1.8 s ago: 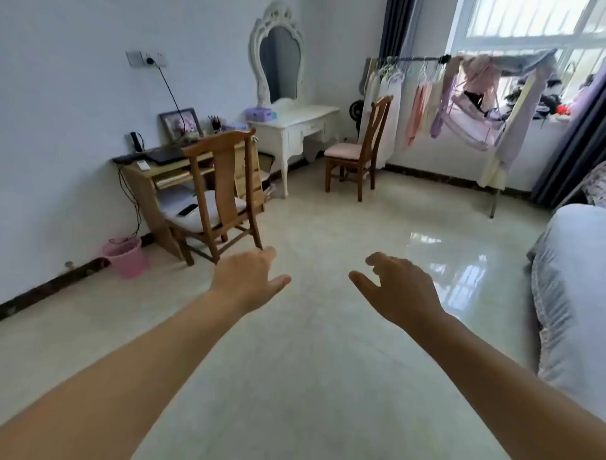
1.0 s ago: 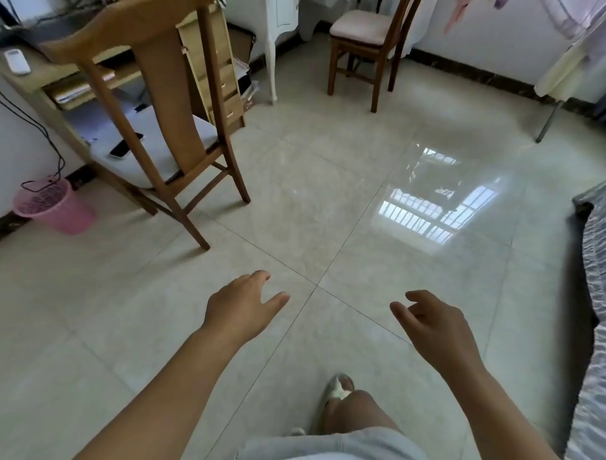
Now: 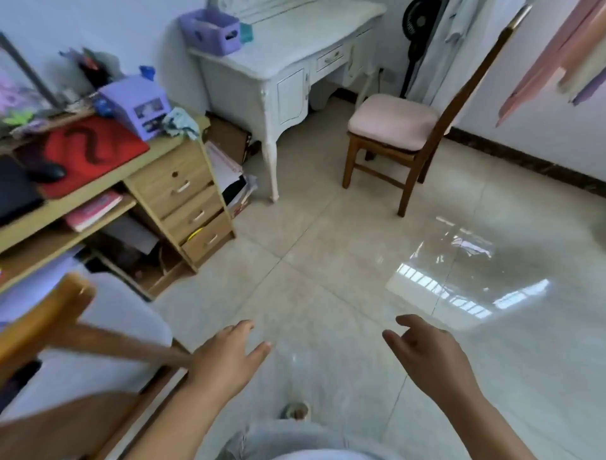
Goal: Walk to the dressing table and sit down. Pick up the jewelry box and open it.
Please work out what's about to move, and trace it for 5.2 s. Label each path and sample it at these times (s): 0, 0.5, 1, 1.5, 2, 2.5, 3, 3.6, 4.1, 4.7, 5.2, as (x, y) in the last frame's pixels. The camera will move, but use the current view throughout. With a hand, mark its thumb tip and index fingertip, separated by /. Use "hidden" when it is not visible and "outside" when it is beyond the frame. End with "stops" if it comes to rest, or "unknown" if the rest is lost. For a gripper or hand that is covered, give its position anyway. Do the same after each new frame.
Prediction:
left hand: (273, 333)/(257, 311) (350, 153)/(339, 149) (290, 81)/(280, 85) (314, 25)/(309, 28) (284, 14)/(276, 18) (267, 21)/(259, 26) (295, 21)/(288, 26) (313, 31)/(302, 36) (315, 31)/(304, 32) (300, 21)/(293, 19) (252, 38)/(233, 17)
right hand: (386, 329)/(393, 315) (408, 165)/(415, 164) (336, 63)/(339, 63) (332, 28)/(336, 30) (302, 5)/(300, 8) (278, 15)/(274, 18) (308, 16)/(304, 19) (328, 24)/(323, 27) (327, 27)/(325, 27) (308, 15)/(302, 15) (258, 21)/(251, 19)

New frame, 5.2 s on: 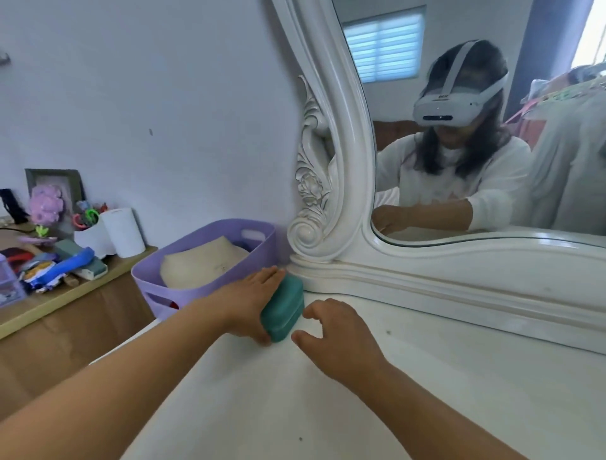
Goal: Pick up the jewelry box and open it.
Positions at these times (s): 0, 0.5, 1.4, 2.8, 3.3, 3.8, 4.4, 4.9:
teal jewelry box: (282, 308) (288, 329) outside outside outside outside outside outside
left hand: (278, 337)/(288, 267) (284, 363)/(307, 285) outside outside outside outside outside outside
right hand: (292, 321)/(299, 302) (298, 337)/(313, 291) outside outside outside outside outside outside

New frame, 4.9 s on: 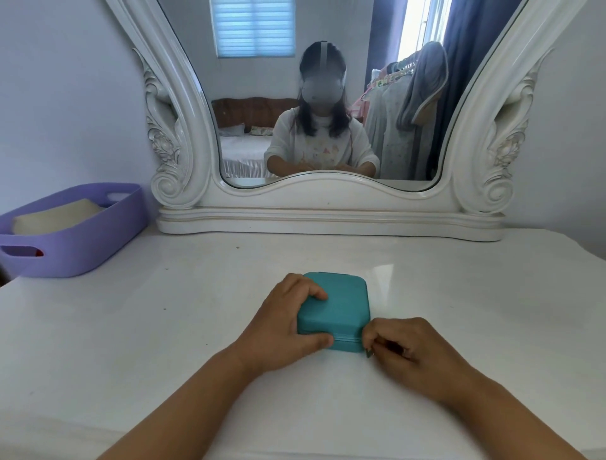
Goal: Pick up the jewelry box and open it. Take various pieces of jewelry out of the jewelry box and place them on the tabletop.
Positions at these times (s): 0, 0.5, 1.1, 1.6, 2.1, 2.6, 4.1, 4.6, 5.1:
teal jewelry box: (334, 311) (327, 317) (319, 335) (317, 330) (301, 329) (302, 332) (297, 326) stops
left hand: (333, 339)/(327, 301) (325, 352)/(328, 289) (318, 380)/(324, 306) (315, 358)/(302, 282) (289, 374)/(264, 256) (299, 379)/(292, 267) (298, 332)/(301, 327) (319, 353)/(320, 346) (320, 351)/(321, 351)
right hand: (376, 344)/(368, 351) (380, 331)/(381, 332) (359, 305)/(342, 302) (329, 351)/(325, 288) (339, 253)/(320, 292) (329, 248)/(337, 291) (315, 354)/(310, 347) (319, 355)/(320, 353) (325, 351)/(327, 348)

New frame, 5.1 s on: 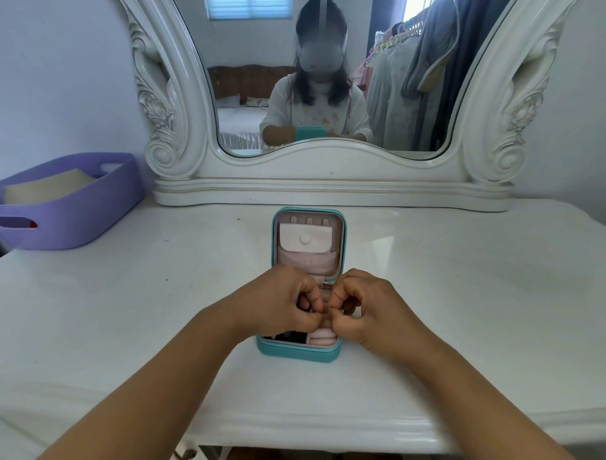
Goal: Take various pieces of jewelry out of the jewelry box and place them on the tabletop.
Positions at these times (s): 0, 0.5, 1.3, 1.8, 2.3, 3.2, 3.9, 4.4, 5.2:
red cord necklace with gold pendant: (297, 298) (297, 298) (297, 298) (297, 298) (297, 298) (297, 298) (294, 294) (292, 292) (295, 263)
left hand: (326, 319)/(328, 319) (319, 325)/(321, 318) (382, 292)/(396, 289) (386, 291)/(402, 288) (358, 282)/(371, 271) (269, 299)/(282, 268) (268, 303)/(284, 270) (267, 302)/(283, 271) (297, 257)/(301, 272)
right hand: (331, 319)/(333, 316) (332, 316)/(332, 314) (405, 296)/(406, 297) (405, 298)/(404, 298) (401, 292)/(402, 283) (292, 303)/(288, 298) (287, 297)/(294, 293) (306, 256)/(305, 264) (361, 185)/(350, 190)

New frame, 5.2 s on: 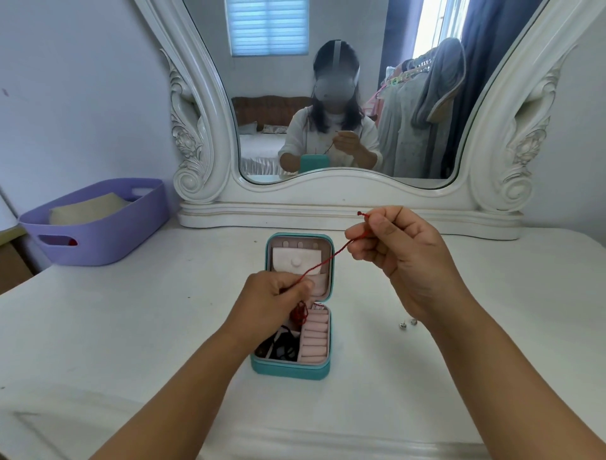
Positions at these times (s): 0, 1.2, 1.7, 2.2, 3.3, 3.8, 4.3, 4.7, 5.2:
red cord necklace with gold pendant: (311, 285) (377, 287) (393, 306) (381, 322) stops
black cord necklace with white pendant: (285, 346) (285, 346) (285, 346) (285, 346) (285, 346) (286, 339) (298, 306) (337, 291) (399, 286)
left hand: (311, 279)/(315, 293) (368, 274)/(374, 271) (368, 287)/(386, 284) (375, 291)/(381, 288) (286, 328)/(282, 322) (287, 316)/(284, 317) (281, 253)/(287, 258) (312, 260)/(313, 272) (379, 261)/(383, 268)
right hand: (371, 215)/(362, 219) (390, 300)/(393, 300) (405, 323)/(398, 321) (387, 345)/(383, 338) (303, 342)/(301, 329) (290, 337)/(285, 311) (302, 291)/(296, 296) (362, 243)/(357, 232) (415, 266)/(396, 251)

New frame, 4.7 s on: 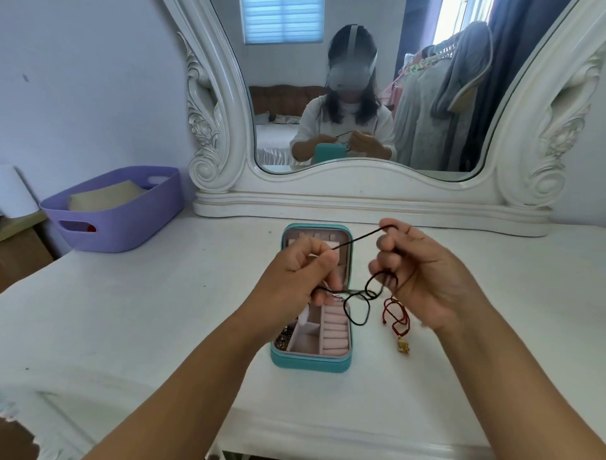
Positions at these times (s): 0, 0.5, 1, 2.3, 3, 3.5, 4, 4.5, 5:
black cord necklace with white pendant: (360, 285) (425, 282) (491, 272) (465, 311) stops
left hand: (333, 252)/(334, 265) (403, 255)/(407, 262) (444, 246)/(452, 251) (453, 307)/(473, 296) (286, 315)/(291, 320) (287, 325)/(296, 321) (291, 301)/(293, 303) (285, 327)/(294, 323) (284, 333)/(293, 333)
right hand: (387, 236)/(381, 224) (444, 261)/(421, 245) (516, 234)/(523, 221) (494, 277)/(482, 262) (337, 310)/(333, 302) (310, 308)/(294, 304) (312, 301)/(300, 298) (307, 304)/(296, 302) (303, 307)/(286, 304)

